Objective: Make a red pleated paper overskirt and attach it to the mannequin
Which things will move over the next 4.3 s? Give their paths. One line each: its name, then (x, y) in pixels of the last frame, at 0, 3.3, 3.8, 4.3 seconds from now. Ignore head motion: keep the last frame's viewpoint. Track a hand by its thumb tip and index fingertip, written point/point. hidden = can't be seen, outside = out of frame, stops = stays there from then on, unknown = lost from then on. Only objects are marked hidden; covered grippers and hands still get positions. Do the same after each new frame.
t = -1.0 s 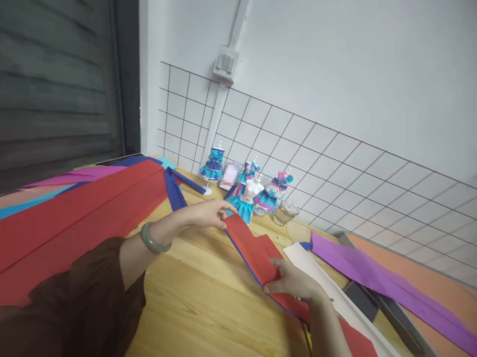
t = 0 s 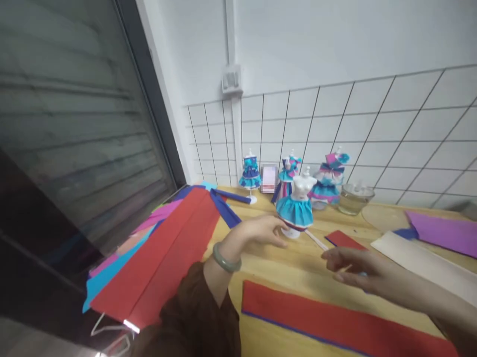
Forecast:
long red paper strip with blue edge: (335, 323) (388, 254) (389, 260) (411, 272)
left hand: (293, 244)/(296, 230) (282, 199)/(276, 198) (294, 219)/(289, 215) (319, 237)/(313, 239)

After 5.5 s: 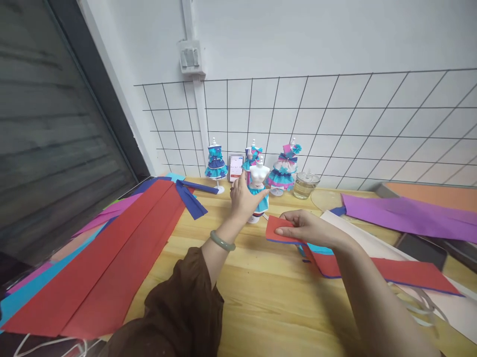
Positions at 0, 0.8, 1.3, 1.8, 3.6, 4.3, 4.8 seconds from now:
long red paper strip with blue edge: (365, 267) (344, 270) (321, 267) (325, 265) (328, 255) (337, 274) (337, 274)
white mannequin with turquoise skirt: (257, 192) (242, 200) (243, 204) stops
thin roll of white tape: (414, 301) (414, 301) (414, 301) (414, 301) (407, 299) (360, 244) (306, 226)
left hand: (268, 191)/(248, 171) (252, 194)/(244, 185) (253, 195)/(241, 185) (248, 187)/(214, 158) (283, 250)/(282, 253) (312, 247)/(316, 242) (308, 234)/(306, 236)
right hand: (276, 232)/(288, 235) (260, 258)/(260, 250) (376, 262)/(373, 266) (370, 309)/(370, 308) (405, 302)/(411, 319) (368, 276)/(348, 267) (344, 255)/(336, 246)

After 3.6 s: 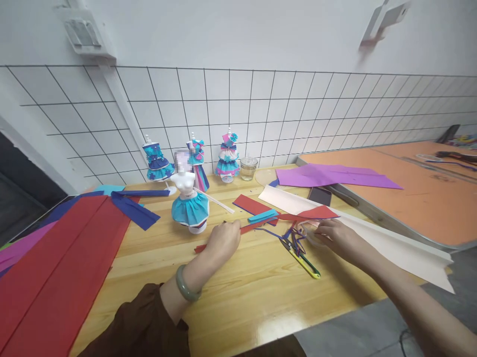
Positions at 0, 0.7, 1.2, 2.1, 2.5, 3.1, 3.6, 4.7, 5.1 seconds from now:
long red paper strip with blue edge: (268, 220) (291, 234) stops
thin roll of white tape: (312, 231) (278, 204) (241, 203) (234, 206) (246, 206) (251, 205) (255, 203) stops
left hand: (237, 229)/(237, 232) (252, 218)/(256, 213) (246, 209)/(246, 212) (241, 210)/(244, 203) (240, 217)/(246, 196) (252, 221)/(252, 220) (247, 220)/(252, 224) (244, 223)/(248, 228) (250, 228)/(246, 238)
right hand: (313, 233)/(317, 243) (288, 225)/(278, 224) (273, 216)/(267, 212) (257, 210)/(254, 218) (243, 210)/(237, 209) (260, 198)/(255, 200) (263, 197)/(257, 200) (261, 199)/(257, 201) (266, 196)/(263, 197)

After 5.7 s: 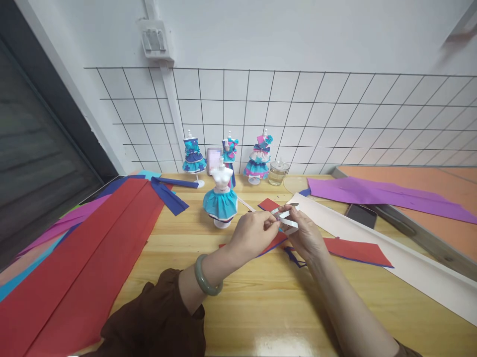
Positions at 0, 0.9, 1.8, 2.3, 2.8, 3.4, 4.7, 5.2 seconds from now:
left hand: (278, 224)/(280, 228) (267, 242)/(272, 246) (273, 223)/(276, 223) (271, 222)/(273, 227) (273, 217)/(274, 222) (272, 229)/(276, 229) (270, 221)/(275, 223) (272, 221)/(275, 223)
right hand: (291, 208)/(285, 209) (301, 204)/(296, 204) (292, 209)/(285, 210) (291, 209)/(284, 211) (298, 207)/(292, 206) (297, 206)/(292, 205) (290, 209)/(283, 210) (292, 209)/(285, 208)

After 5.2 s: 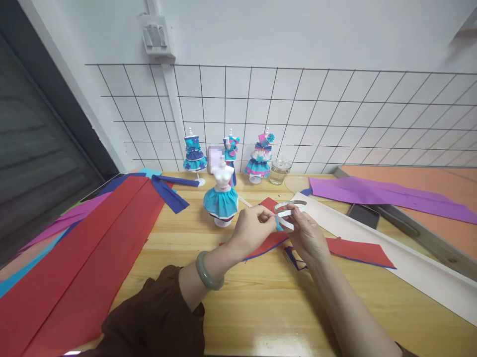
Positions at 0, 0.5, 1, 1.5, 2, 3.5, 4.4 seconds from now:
white mannequin with turquoise skirt: (222, 195) (222, 195) (222, 195) (222, 195) (222, 195) (244, 202) (249, 202)
thin roll of white tape: (290, 208) (289, 209) (289, 208) (294, 207) (296, 206) (282, 179) (282, 181)
left hand: (273, 220)/(276, 222) (279, 218)/(278, 219) (277, 215)/(274, 220) (271, 214)/(273, 220) (263, 197)/(261, 215) (251, 190)/(250, 176) (254, 192)/(251, 169)
right hand: (293, 208)/(287, 208) (295, 208)/(289, 205) (291, 210)/(287, 207) (291, 211)/(289, 208) (290, 211)/(291, 206) (260, 187)/(276, 184) (260, 186)/(276, 182)

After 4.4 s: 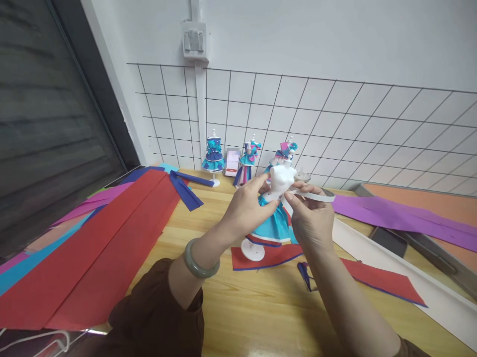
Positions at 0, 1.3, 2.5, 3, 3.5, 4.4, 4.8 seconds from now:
white mannequin with turquoise skirt: (274, 210) (268, 206) (269, 213) (268, 214) (271, 212) (276, 201) (274, 200)
thin roll of white tape: (312, 193) (321, 199) (320, 192) (314, 189) (320, 185) (334, 193) (327, 195)
left hand: (280, 201)/(279, 177) (275, 197)/(276, 180) (276, 198)/(278, 178) (272, 197)/(268, 177) (273, 195)/(269, 183) (280, 207)/(282, 178) (275, 200)/(277, 177)
right hand: (287, 195)/(303, 193) (289, 196)/(300, 198) (287, 196)/(297, 201) (283, 200)/(294, 201) (283, 200)/(294, 202) (289, 197)/(294, 203) (289, 200)/(285, 202)

